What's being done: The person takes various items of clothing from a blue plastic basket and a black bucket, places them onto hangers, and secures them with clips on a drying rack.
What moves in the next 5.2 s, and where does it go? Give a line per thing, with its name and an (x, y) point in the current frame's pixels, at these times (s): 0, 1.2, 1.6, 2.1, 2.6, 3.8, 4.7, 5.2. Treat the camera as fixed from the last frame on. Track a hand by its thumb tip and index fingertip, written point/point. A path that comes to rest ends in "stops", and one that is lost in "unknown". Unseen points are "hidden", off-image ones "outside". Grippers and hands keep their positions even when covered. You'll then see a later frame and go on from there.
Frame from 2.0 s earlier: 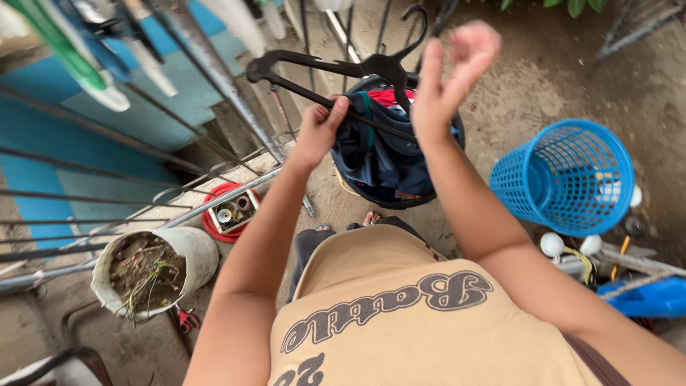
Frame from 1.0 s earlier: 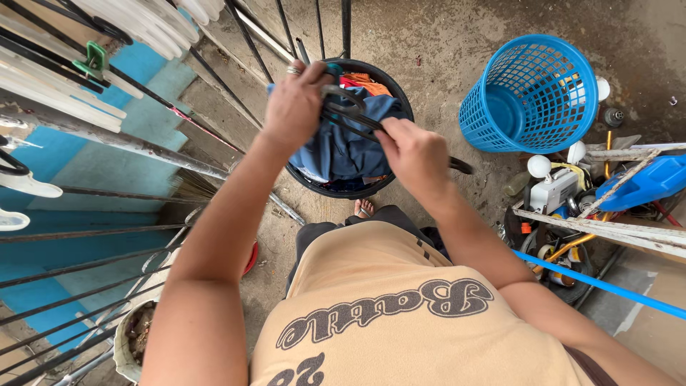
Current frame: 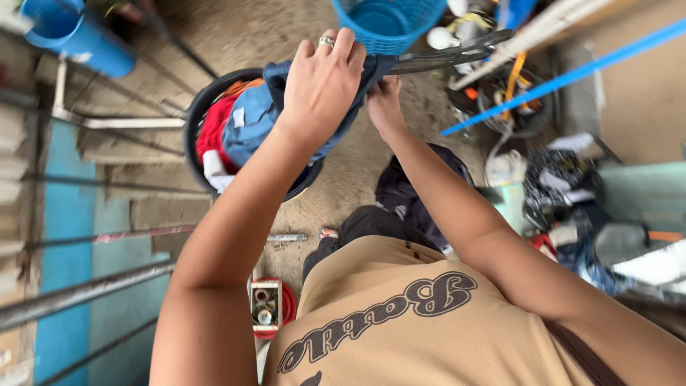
black plastic hanger: (429, 60) (529, 58) (521, 57) (504, 45) (462, 32) outside outside outside
blue t-shirt: (268, 118) (460, 125) (447, 127) (437, 130) (401, 131) (320, 24) outside outside
left hand: (352, 68)/(348, 56) (421, 29)/(420, 20) (429, 25)/(425, 15) (409, 26)/(398, 16) (356, 30)/(349, 19) outside outside outside
right hand: (369, 80)/(370, 77) (589, 140)/(591, 102) (588, 132)/(594, 128) (577, 121)/(584, 114) (542, 90)/(547, 79) outside outside unknown

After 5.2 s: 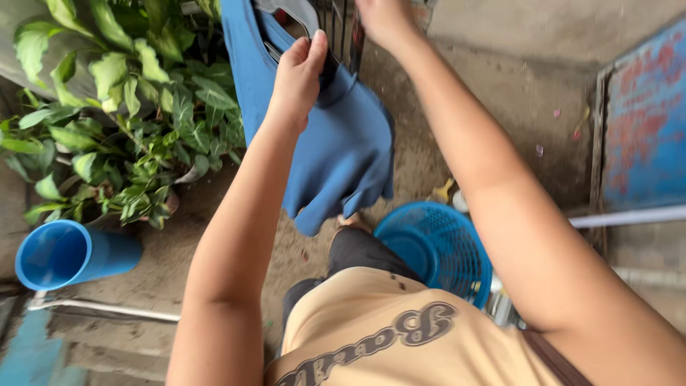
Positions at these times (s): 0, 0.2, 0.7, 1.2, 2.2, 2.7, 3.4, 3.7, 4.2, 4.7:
black plastic hanger: (295, 15) outside outside outside hidden hidden hidden hidden hidden hidden
blue t-shirt: (332, 145) (327, 141) (332, 102) (335, 84) (340, 215) stops
red t-shirt: (350, 299) (350, 299) (350, 299) (350, 299) (350, 299) (350, 299) (350, 299) (350, 299) (350, 299) outside
left hand: (321, 31)/(326, 55) (316, 22)/(325, 42) outside/(318, 18) outside (284, 198)/(276, 187) (241, 373)/(230, 367) outside outside outside outside

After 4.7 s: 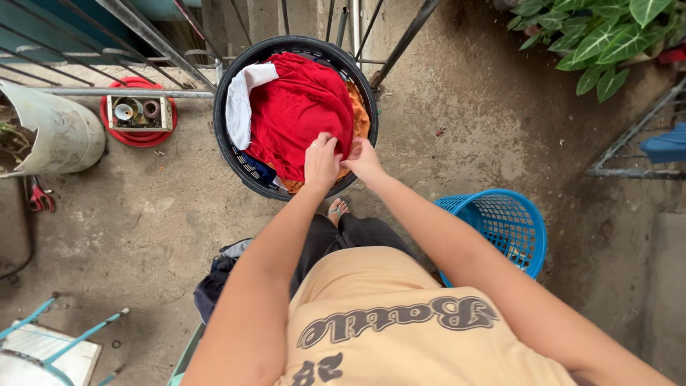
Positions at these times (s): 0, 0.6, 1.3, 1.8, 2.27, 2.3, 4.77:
red t-shirt: (302, 113) (403, 90) (630, 72) (651, 75) outside outside (449, 92)
left hand: (341, 157)/(337, 142) (315, 129)/(311, 98) (492, 60)/(503, 53) outside outside outside outside
right hand: (342, 161)/(350, 142) (459, 83)/(465, 67) outside outside outside outside unknown

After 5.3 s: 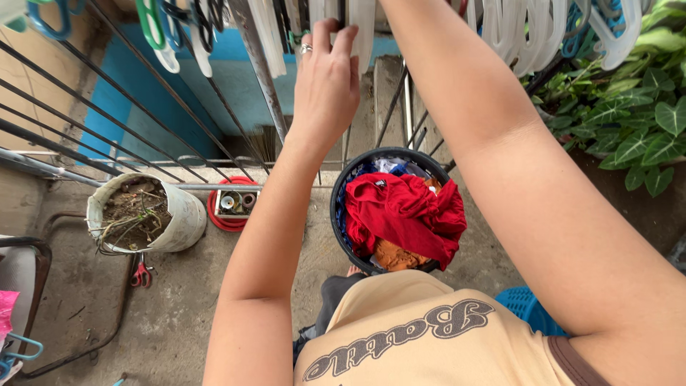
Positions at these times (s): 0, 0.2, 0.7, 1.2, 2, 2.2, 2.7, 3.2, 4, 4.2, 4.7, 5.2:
red t-shirt: (405, 214) (405, 214) (394, 191) (430, 204) (595, 206) (602, 178) outside outside outside outside outside outside
black plastic hanger: hidden hidden (427, 151) (484, 178) outside outside outside outside outside outside outside outside
left hand: (352, 58)/(353, 25) (364, 95)/(362, 72) (361, 178)/(362, 172) (385, 172)/(387, 167) (594, 110)/(642, 102) (602, 111)/(658, 96) outside outside outside outside outside outside

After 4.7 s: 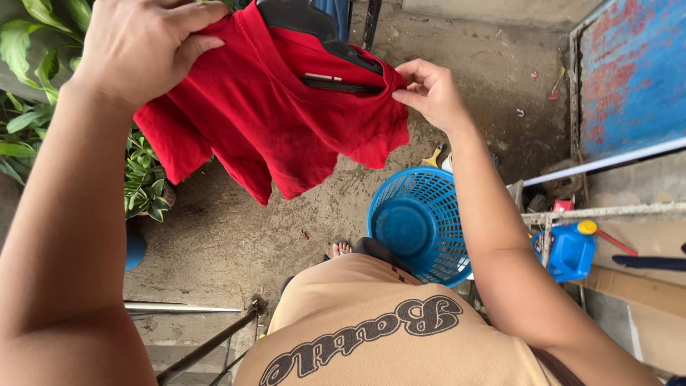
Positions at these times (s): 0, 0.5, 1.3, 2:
red t-shirt: (279, 107) (251, 82) (272, 115) (293, 89)
black plastic hanger: (316, 32) (310, 13) (296, 38) outside
left hand: (208, 43)/(211, 18) (179, 10)/outside (197, 55)/(199, 19) (190, 33)/outside
right hand: (393, 93)/(393, 70) (393, 81)/(396, 71) (375, 80)/(373, 70) (391, 17)/outside

